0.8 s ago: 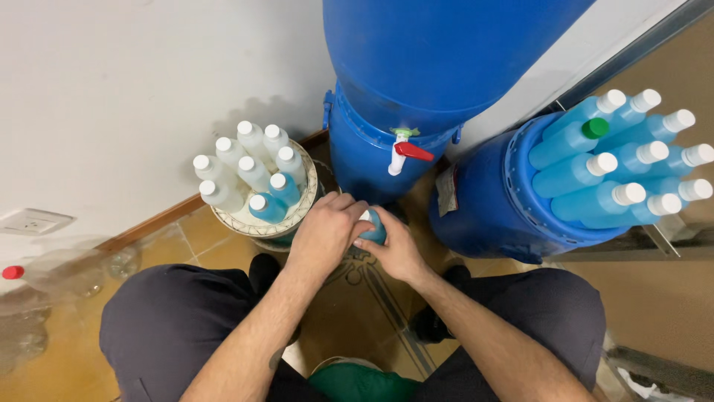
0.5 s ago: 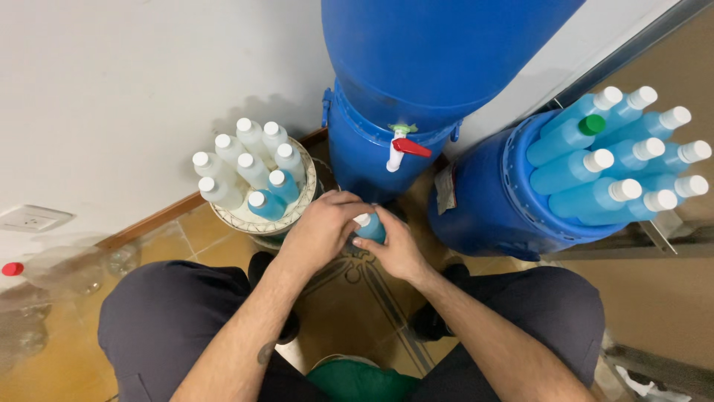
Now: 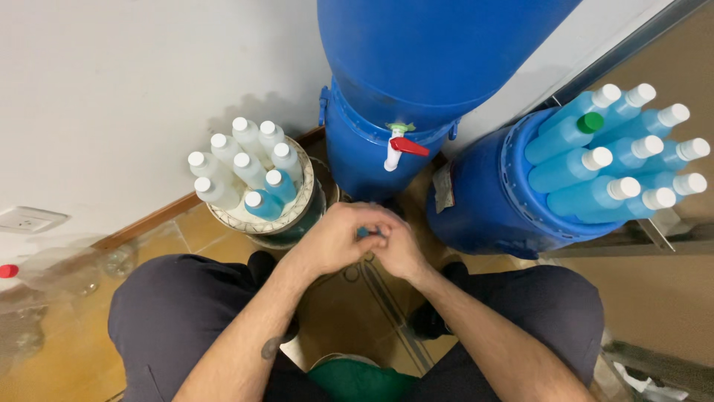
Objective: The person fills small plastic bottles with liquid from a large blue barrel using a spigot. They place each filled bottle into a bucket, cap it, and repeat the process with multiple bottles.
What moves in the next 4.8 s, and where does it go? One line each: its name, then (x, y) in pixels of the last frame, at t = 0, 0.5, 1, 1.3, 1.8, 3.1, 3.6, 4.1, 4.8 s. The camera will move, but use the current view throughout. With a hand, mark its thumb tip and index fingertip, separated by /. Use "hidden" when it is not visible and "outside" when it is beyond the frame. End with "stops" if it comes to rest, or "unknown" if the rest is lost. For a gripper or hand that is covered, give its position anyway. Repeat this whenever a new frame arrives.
small white-capped bottle of blue liquid: (366, 232) (359, 236) (230, 239) (237, 216) (232, 211) stops
small translucent plastic bottle: (218, 193) (218, 193) (218, 193) (218, 193) (213, 189) (352, 240) (379, 205) (379, 191) (379, 189)
white screw cap: (203, 184) (203, 184) (203, 184) (203, 184) hidden hidden hidden hidden (364, 224)
red spigot handle: (408, 146) (408, 146) (408, 146) (408, 146) (408, 146) (408, 146) (408, 146) (408, 146) (396, 160)
left hand: (388, 244)/(400, 230) (355, 235)/(340, 229) (227, 239)/(230, 222) (229, 207)/(241, 196) (197, 200)/(206, 172) (345, 195)/(360, 196) (349, 190)/(364, 190) (363, 180)/(373, 206) (363, 172)/(376, 201)
right hand: (360, 238)/(365, 220) (346, 257)/(348, 221) (357, 289)/(350, 263) (362, 287)/(353, 258) (365, 287)/(354, 258) (340, 258)/(349, 231) (367, 214)/(379, 190) (391, 179)/(411, 153) (394, 204)/(403, 171)

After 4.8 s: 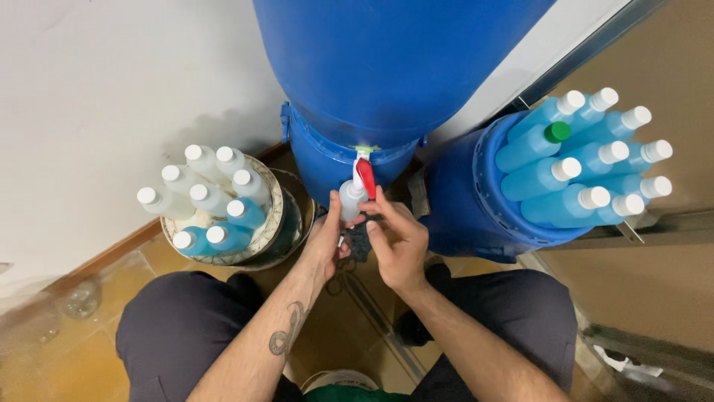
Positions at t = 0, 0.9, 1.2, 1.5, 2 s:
right hand: (367, 220)/(375, 186) (388, 195)/(364, 190) (401, 193)/(367, 193) (407, 191)/(371, 193) (408, 191)/(370, 192)

